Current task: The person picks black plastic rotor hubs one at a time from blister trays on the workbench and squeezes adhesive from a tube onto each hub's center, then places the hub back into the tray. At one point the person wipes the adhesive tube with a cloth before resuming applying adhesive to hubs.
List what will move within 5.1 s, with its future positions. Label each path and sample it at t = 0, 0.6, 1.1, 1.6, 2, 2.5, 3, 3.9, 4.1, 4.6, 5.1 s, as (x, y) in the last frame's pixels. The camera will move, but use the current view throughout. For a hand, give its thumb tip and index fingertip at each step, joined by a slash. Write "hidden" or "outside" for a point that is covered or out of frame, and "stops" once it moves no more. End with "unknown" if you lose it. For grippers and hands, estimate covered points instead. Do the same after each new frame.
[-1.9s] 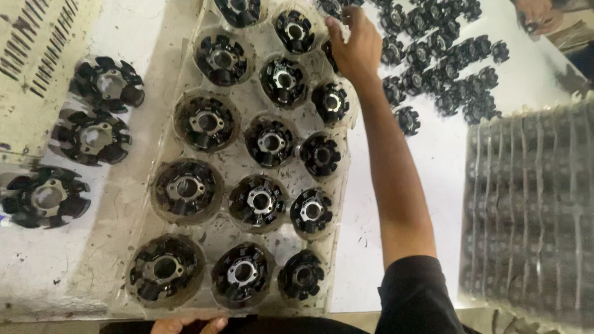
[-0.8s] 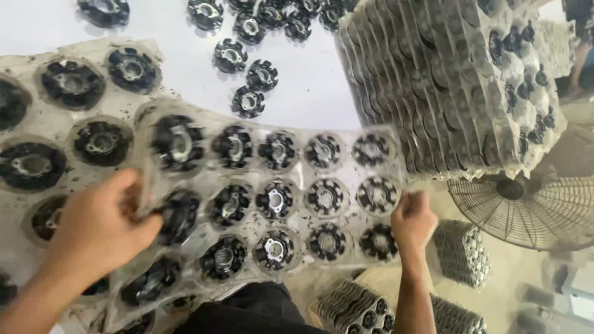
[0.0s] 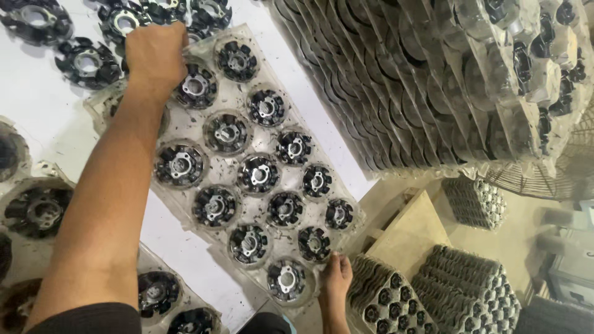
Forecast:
clear blister tray of black hubs: (257, 173) (254, 142) (271, 125) stops
left hand: (183, 57)/(182, 41) (179, 163)/(161, 148) (203, 152)/(177, 128) (179, 227)/(160, 195) outside outside outside outside outside outside outside
right hand: (337, 254)/(333, 264) (329, 224)/(323, 231) (339, 211)/(334, 218) (302, 240)/(307, 237) outside outside outside outside outside outside outside

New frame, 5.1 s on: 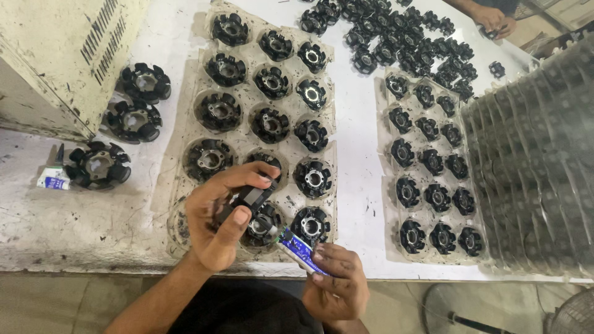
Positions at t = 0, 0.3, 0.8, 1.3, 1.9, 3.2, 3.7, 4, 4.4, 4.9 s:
blue and white adhesive tube: (300, 251) (303, 247) (302, 246) (303, 253) (304, 249) (341, 226) (328, 226) (304, 245) (306, 266) (303, 265)
black plastic rotor hub: (243, 203) (249, 201) (247, 198) (241, 202) (242, 207) (193, 219) stops
black plastic rotor hub: (210, 160) (210, 160) (210, 160) (210, 160) (210, 160) (214, 159) (217, 186) (239, 200) (260, 217) (261, 217)
left hand: (244, 209)/(259, 184) (249, 202)/(265, 181) (247, 198)/(262, 177) (205, 193)/(234, 168) (208, 194)/(238, 178) (228, 176)/(212, 163) (202, 221)/(203, 167) (213, 196)/(243, 175) (244, 223)/(266, 201) (246, 214)/(263, 213)
right hand: (308, 259)/(319, 275) (318, 255)/(324, 270) (317, 257)/(321, 269) (316, 260)/(326, 276) (314, 261)/(324, 273) (349, 239)/(365, 238) (328, 242)/(347, 237) (306, 255)/(329, 263) (309, 275)/(332, 290) (322, 276)/(326, 289)

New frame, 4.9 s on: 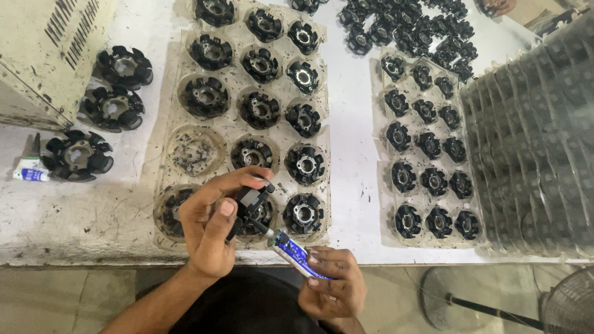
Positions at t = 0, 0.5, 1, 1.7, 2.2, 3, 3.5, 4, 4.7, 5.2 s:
blue and white adhesive tube: (292, 253) (291, 251) (298, 248) (294, 249) (312, 242) (358, 234) (352, 229) (340, 240) (312, 258) (302, 259)
black plastic rotor hub: (246, 205) (240, 201) (239, 202) (235, 201) (206, 171) (196, 150) stops
black plastic rotor hub: (251, 157) (251, 157) (251, 157) (251, 157) (251, 157) (260, 158) (266, 205) (247, 188) (266, 221) (264, 212)
left hand: (228, 202)/(247, 201) (216, 194)/(246, 180) (202, 188)/(237, 173) (203, 184)/(235, 176) (168, 153)/(206, 147) (271, 176)/(255, 159) (257, 212)/(255, 178) (239, 234)/(203, 156) (261, 245)/(269, 202) (254, 224)/(271, 195)
right hand: (313, 264)/(317, 277) (308, 264)/(315, 274) (303, 259)/(323, 273) (305, 256)/(316, 270) (312, 249)/(333, 263) (365, 247)/(379, 257) (350, 242)/(369, 253) (339, 254)/(364, 266) (312, 262)/(334, 292) (315, 264)/(332, 290)

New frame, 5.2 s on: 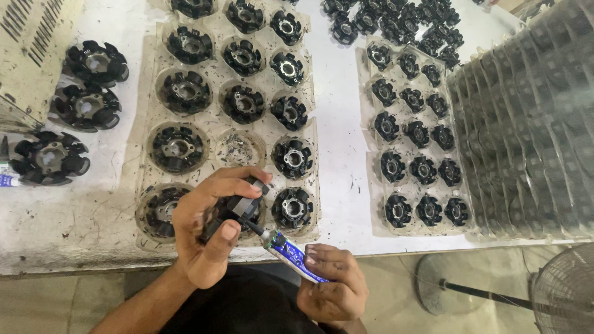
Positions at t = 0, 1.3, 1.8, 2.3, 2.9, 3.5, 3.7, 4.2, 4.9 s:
blue and white adhesive tube: (290, 254) (295, 248) (293, 245) (332, 237) (331, 227) (307, 201) (295, 202) (293, 224) (289, 225)
black plastic rotor hub: (234, 209) (230, 204) (229, 200) (238, 142) (245, 150) stops
black plastic rotor hub: (243, 211) (243, 211) (243, 211) (243, 211) (244, 207) (210, 152) (226, 151) (236, 183) (228, 175)
left hand: (233, 222)/(252, 190) (192, 191)/(229, 172) (193, 183)/(230, 170) (231, 115)/(238, 114) (260, 237)/(242, 209) (177, 137)/(213, 109) (181, 119)/(224, 96) (215, 172)/(238, 145) (215, 165)/(237, 149)
right hand: (303, 258)/(321, 284) (304, 255)/(322, 279) (300, 251)/(321, 278) (332, 247)/(355, 272) (332, 238)/(357, 255) (310, 215)/(336, 224) (298, 211)/(323, 229) (297, 228)/(323, 254) (298, 228)/(321, 258)

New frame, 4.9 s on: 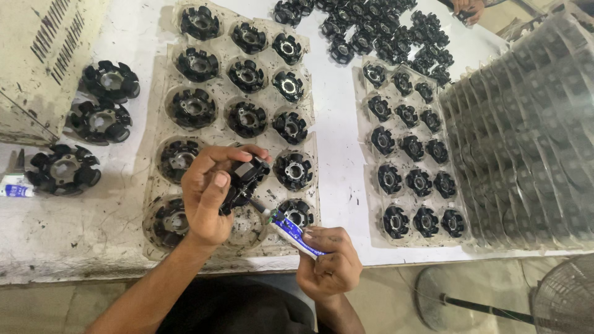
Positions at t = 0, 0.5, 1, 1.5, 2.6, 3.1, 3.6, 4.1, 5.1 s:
blue and white adhesive tube: (291, 234) (296, 229) (298, 238) (297, 239) (360, 239) (359, 244) (316, 256) (310, 258) (317, 255)
black plastic rotor hub: (242, 184) (229, 180) (238, 193) (237, 194) (255, 212) stops
black plastic rotor hub: (295, 216) (295, 216) (295, 216) (295, 216) (297, 217) (304, 227) (270, 208) (268, 211) (253, 206)
left hand: (226, 176)/(246, 161) (191, 173)/(217, 149) (205, 183)/(239, 166) (204, 180)/(246, 167) (301, 240)/(289, 223) (304, 257)/(297, 211) (254, 206)/(274, 187) (268, 216)/(279, 194) (224, 195)/(249, 173)
right hand: (300, 237)/(323, 266) (303, 237)/(324, 264) (307, 243)/(326, 271) (302, 242)/(326, 271) (363, 248)/(384, 269) (359, 255)/(380, 267) (315, 260)/(343, 286) (323, 262)/(342, 291) (322, 258)/(343, 287)

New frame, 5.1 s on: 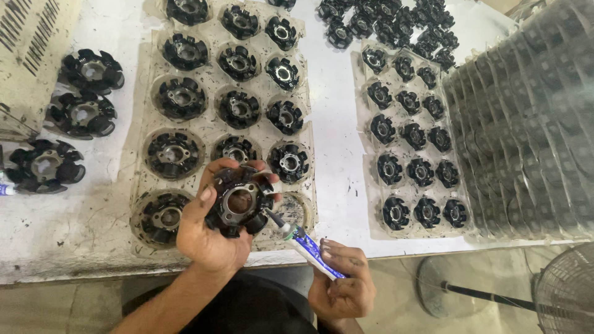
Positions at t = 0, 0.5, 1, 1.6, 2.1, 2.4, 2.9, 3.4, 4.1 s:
blue and white adhesive tube: (311, 250) (305, 250) (301, 247) (372, 244) (363, 222) (336, 228) (312, 251) (308, 245) (307, 243)
black plastic rotor hub: (240, 201) (243, 202) (241, 200) (298, 220) (291, 214) stops
black plastic rotor hub: (290, 161) (290, 161) (290, 161) (290, 161) (310, 179) (269, 175) (261, 195) (263, 195) (253, 188)
left hand: (207, 191)/(235, 167) (212, 188)/(244, 174) (212, 183)/(244, 174) (299, 208)/(299, 204) (309, 197)/(302, 183) (244, 194)/(265, 145) (247, 199)/(271, 177) (255, 192)/(278, 177) (221, 176)/(252, 157)
right hand: (315, 254)/(337, 284) (314, 252)/(335, 285) (308, 250)/(331, 281) (371, 252)/(392, 280) (366, 231)/(383, 242) (335, 237)/(360, 252) (315, 252)/(342, 286) (316, 245)/(338, 278) (313, 245)/(338, 276)

